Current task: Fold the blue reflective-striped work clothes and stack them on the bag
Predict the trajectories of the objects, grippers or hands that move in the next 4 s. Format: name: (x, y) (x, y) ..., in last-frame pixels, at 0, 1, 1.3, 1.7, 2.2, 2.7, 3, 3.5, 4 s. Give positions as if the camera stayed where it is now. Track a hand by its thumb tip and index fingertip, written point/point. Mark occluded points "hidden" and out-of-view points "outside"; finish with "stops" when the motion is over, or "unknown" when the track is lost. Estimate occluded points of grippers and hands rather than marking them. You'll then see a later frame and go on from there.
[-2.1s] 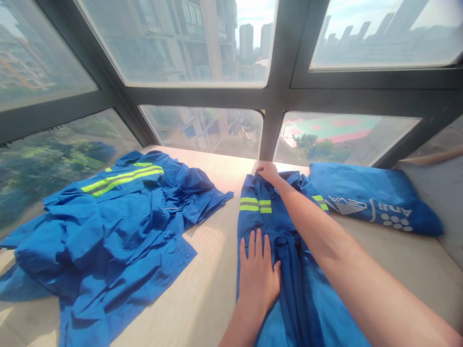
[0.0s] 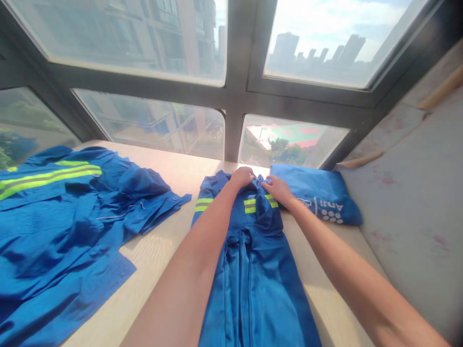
blue work jacket with reflective stripes and white logo: (250, 260) (240, 254) (239, 256) (241, 256) (239, 259) (241, 290) (240, 296) (240, 318) (238, 327)
left hand: (253, 177)/(254, 177) (213, 176)/(215, 172) (215, 172)/(214, 171) (215, 170)/(212, 171) (213, 183)/(214, 176) (222, 314)/(222, 282) outside/(234, 340) outside/(217, 346) outside
right hand: (263, 184)/(265, 180) (249, 171)/(245, 171) (249, 171)/(248, 171) (251, 169)/(252, 168) (254, 180)/(250, 172) (280, 308)/(273, 281) outside/(258, 334) outside/(256, 321) outside

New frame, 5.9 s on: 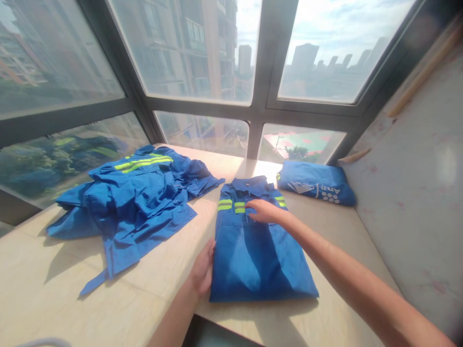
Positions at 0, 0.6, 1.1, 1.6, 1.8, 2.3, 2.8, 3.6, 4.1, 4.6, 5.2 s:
blue work jacket with reflective stripes and white logo: (257, 243) (256, 242) (256, 241) (257, 246) (261, 254) stops
right hand: (254, 217)/(247, 213) (284, 227)/(286, 216) (273, 220)/(273, 209) (273, 226)/(273, 215) (281, 238)/(279, 223) (303, 245)/(299, 241) (300, 262)/(296, 257) (280, 262)/(273, 244) (301, 263)/(289, 251) (307, 267)/(289, 260) (309, 268)/(291, 262)

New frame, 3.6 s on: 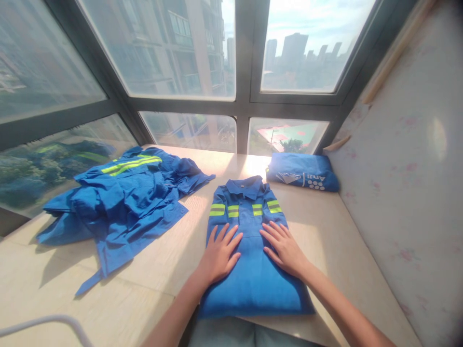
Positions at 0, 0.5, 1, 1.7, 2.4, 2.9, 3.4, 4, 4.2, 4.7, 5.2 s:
blue work jacket with reflective stripes and white logo: (250, 246) (251, 245) (251, 246) (251, 244) (247, 208) (245, 200) (246, 200) (251, 208) (256, 217) (258, 226) (259, 234)
left hand: (236, 252)/(243, 234) (210, 246)/(222, 236) (210, 247)/(227, 244) (211, 246)/(226, 242) (214, 202)/(218, 204) (220, 205)/(216, 200) (237, 195)/(235, 184) (242, 205)/(236, 194) (247, 216)/(237, 202) (225, 225)/(219, 216) (229, 231)/(231, 233)
right hand: (267, 248)/(260, 232) (287, 247)/(275, 237) (293, 250)/(276, 245) (294, 251)/(277, 247) (282, 205)/(276, 206) (270, 197)/(271, 200) (249, 195)/(248, 186) (259, 202)/(264, 192) (265, 212)/(270, 201) (289, 223)/(297, 215) unknown

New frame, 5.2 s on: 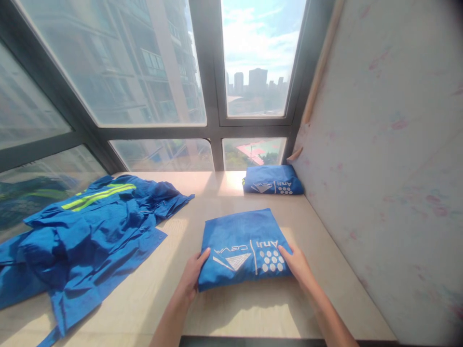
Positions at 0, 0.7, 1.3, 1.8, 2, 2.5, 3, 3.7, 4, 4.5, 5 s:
blue work jacket with reflective stripes and white logo: (243, 248) (274, 168) (274, 174) stops
blue zip-front work jacket with reflective stripes: (98, 231) (98, 231) (98, 231) (98, 231) (98, 231) (105, 233) (132, 217) (242, 242) (225, 237) (200, 235) (200, 238)
left hand: (211, 248)/(214, 251) (248, 164)/(246, 168) (233, 221)/(236, 221) (241, 231)/(230, 220) (236, 240)/(230, 227) (81, 227)/(29, 233) (159, 210)/(160, 205) (273, 299)/(279, 291) (209, 275)/(214, 270) (163, 264)/(166, 252) (208, 217)/(199, 208)

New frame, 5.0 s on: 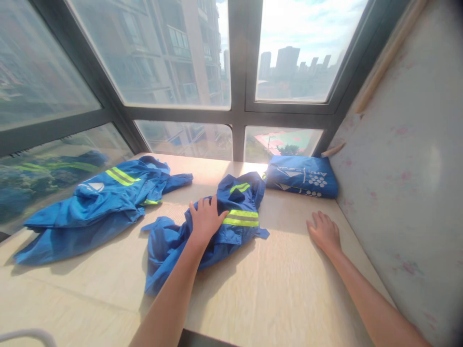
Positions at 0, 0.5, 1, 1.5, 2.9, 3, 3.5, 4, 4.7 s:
blue zip-front work jacket with reflective stripes: (213, 229) (218, 259) (220, 263) (226, 253) (239, 234) (238, 252) (243, 245) (233, 233) (229, 225)
left hand: (224, 211)/(215, 199) (237, 262)/(241, 260) (249, 289)/(254, 280) (235, 268)/(240, 272) unknown
right hand: (310, 222)/(313, 215) (310, 221)/(313, 215) (265, 223)/(258, 211) (281, 216)/(278, 215) (283, 121)/(280, 118) (269, 153)/(265, 151) (249, 166)/(244, 161) (246, 228)/(240, 219) (272, 280)/(266, 262)

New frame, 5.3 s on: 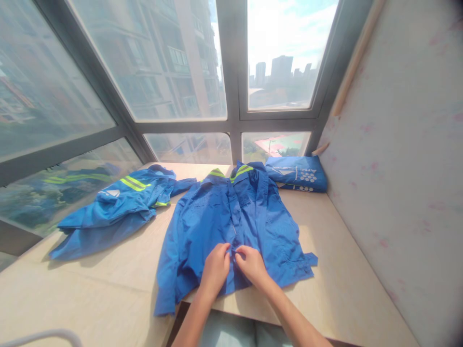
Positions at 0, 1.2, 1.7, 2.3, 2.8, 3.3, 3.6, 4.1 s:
left hand: (226, 254)/(234, 247) (242, 249)/(245, 249) (246, 250)/(247, 247) (235, 251)/(237, 248) (239, 252)/(242, 250) (240, 255)/(244, 253) (240, 254)/(244, 253) (242, 251)/(241, 251)
right hand: (238, 253)/(232, 253) (251, 252)/(251, 253) (258, 253)/(256, 253) (254, 257)/(252, 259) (247, 252)/(244, 250) (245, 255)/(241, 250) (246, 251)/(241, 253) (245, 254)/(241, 254)

